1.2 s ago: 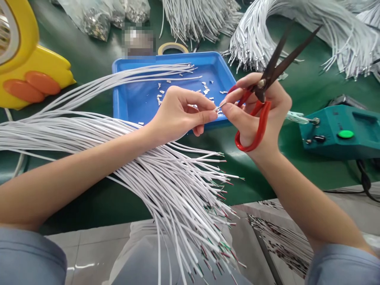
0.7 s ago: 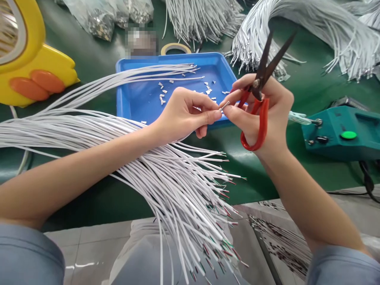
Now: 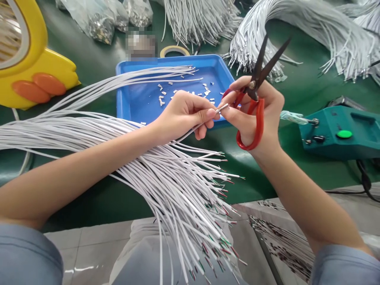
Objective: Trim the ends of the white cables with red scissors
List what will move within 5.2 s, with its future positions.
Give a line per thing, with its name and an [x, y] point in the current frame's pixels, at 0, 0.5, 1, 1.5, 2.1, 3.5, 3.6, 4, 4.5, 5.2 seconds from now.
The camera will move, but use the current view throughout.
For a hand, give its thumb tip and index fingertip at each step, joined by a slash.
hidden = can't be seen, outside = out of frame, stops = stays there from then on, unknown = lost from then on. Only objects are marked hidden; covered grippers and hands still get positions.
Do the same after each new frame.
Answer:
red-handled scissors: [252, 89] [254, 89] [247, 93] [248, 88] [272, 83] [250, 93] [252, 93] [258, 88] [255, 93] [255, 90]
white cable: [188, 135] [182, 137] [185, 135] [198, 130] hidden hidden hidden hidden hidden hidden
left hand: [227, 113]/[215, 123] [218, 115]/[209, 116] [224, 120]/[206, 119] [218, 124]/[219, 126] [182, 104]/[182, 112] [223, 114]/[217, 115] [225, 116]/[218, 116] [222, 117]/[217, 118] [221, 111]/[218, 113] [224, 113]/[213, 118]
right hand: [218, 111]/[228, 91] [225, 99]/[234, 85] [217, 107]/[226, 90] [228, 98]/[235, 80] [249, 85]/[259, 74] [222, 102]/[231, 86] [221, 103]/[230, 88] [224, 101]/[237, 83] [226, 102]/[235, 87] [223, 104]/[233, 87]

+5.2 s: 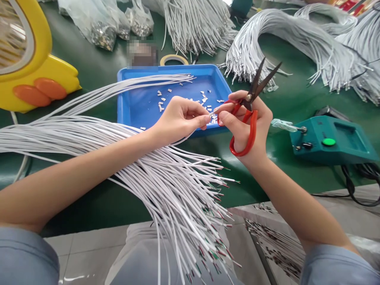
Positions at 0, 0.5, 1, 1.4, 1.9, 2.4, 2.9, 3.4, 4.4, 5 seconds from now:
red-handled scissors: [248, 102] [237, 107] [236, 111] [238, 109] [219, 113] [217, 114] [216, 115] [231, 110] [247, 107] [245, 110]
white cable: [185, 139] [203, 123] [208, 123] [208, 116] [203, 104] [204, 105] [204, 106] [204, 95] [213, 121] [215, 120]
left hand: [220, 122]/[210, 126] [212, 124]/[207, 125] [210, 124]/[205, 129] [206, 117]/[205, 123] [204, 107]/[208, 113] [205, 109]/[210, 117] [209, 108]/[210, 116] [207, 100]/[207, 100] [211, 124]/[208, 137] [212, 124]/[207, 130]
right hand: [220, 113]/[228, 98] [212, 118]/[220, 103] [214, 119]/[219, 108] [216, 118]/[220, 105] [213, 119]/[208, 106] [211, 120]/[205, 109] [211, 122]/[203, 111] [216, 113]/[216, 105] [214, 115]/[219, 104] [216, 122]/[223, 110]

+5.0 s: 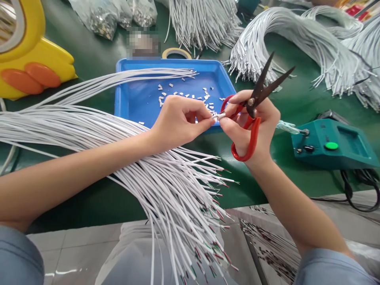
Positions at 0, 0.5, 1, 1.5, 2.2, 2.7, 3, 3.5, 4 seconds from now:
red-handled scissors: [251, 107] [250, 95] [261, 91] [263, 95] [254, 101] [250, 105] [248, 105] [253, 99] [248, 101]
white cable: hidden hidden hidden [146, 71] [232, 146] [195, 138] stops
left hand: [215, 121]/[209, 127] [212, 114]/[209, 119] [186, 104]/[184, 110] [142, 70]/[142, 75] [239, 154]/[218, 164] [234, 121]/[216, 123] [232, 120]/[216, 121] [225, 118]/[214, 122] [220, 121]/[215, 124]
right hand: [219, 119]/[228, 106] [228, 95]/[236, 91] [239, 89]/[248, 84] [246, 89]/[251, 84] [232, 98]/[239, 90] [223, 109]/[231, 94] [220, 112]/[230, 95] [222, 109]/[230, 95] [219, 110]/[229, 95]

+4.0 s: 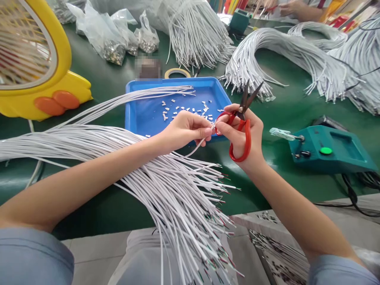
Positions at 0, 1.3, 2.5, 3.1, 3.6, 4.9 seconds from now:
red-handled scissors: [240, 116] [247, 121] [238, 125] [220, 124] [217, 125] [247, 113]
white cable: [195, 150] [195, 149] [190, 150] [187, 144] [186, 145] [194, 149]
left hand: [218, 133]/[214, 136] [222, 133]/[211, 136] [226, 140]/[207, 135] [209, 115]/[207, 122] [209, 118]/[209, 122] [220, 139]/[217, 139]
right hand: [216, 124]/[224, 111] [220, 125]/[229, 114] [216, 131]/[224, 122] [214, 129]/[210, 120] [211, 132]/[207, 122] [219, 127]/[227, 111]

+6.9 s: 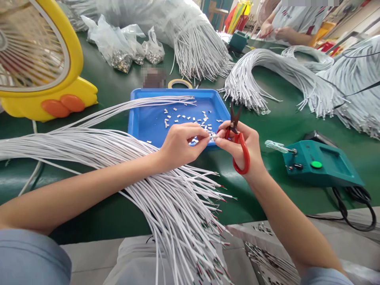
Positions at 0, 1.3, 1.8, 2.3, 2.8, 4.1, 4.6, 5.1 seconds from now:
red-handled scissors: [233, 130] [240, 125] [250, 120] [251, 118] [249, 119] hidden hidden [235, 134]
white cable: [211, 138] [190, 157] [226, 175] [153, 138] [166, 165] hidden hidden hidden
white cable: hidden hidden hidden hidden hidden [146, 87] [171, 109] [206, 138]
left hand: [208, 137]/[209, 142] [216, 141]/[212, 142] [236, 182]/[233, 181] [223, 169]/[233, 172] [244, 249]/[247, 234] [133, 82]/[139, 84] unknown
right hand: [213, 141]/[218, 129] [217, 134]/[225, 122] [234, 117]/[240, 111] [233, 117]/[238, 109] [230, 119]/[235, 111] unknown

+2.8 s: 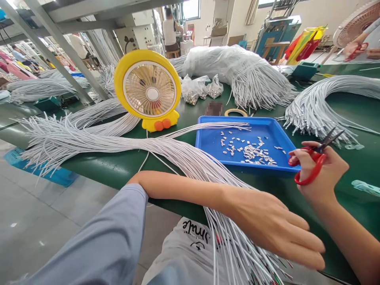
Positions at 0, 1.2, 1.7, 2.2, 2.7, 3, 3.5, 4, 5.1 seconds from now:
red-handled scissors: [316, 154] hidden hidden [299, 164] [301, 161] [307, 159] [295, 165] [274, 161] [284, 159]
white cable: hidden [211, 119] [231, 136] [264, 164] [253, 172] [247, 175] [243, 172] [243, 172] [240, 167]
left hand: [313, 262]/[317, 265] [204, 116]/[206, 116] unknown

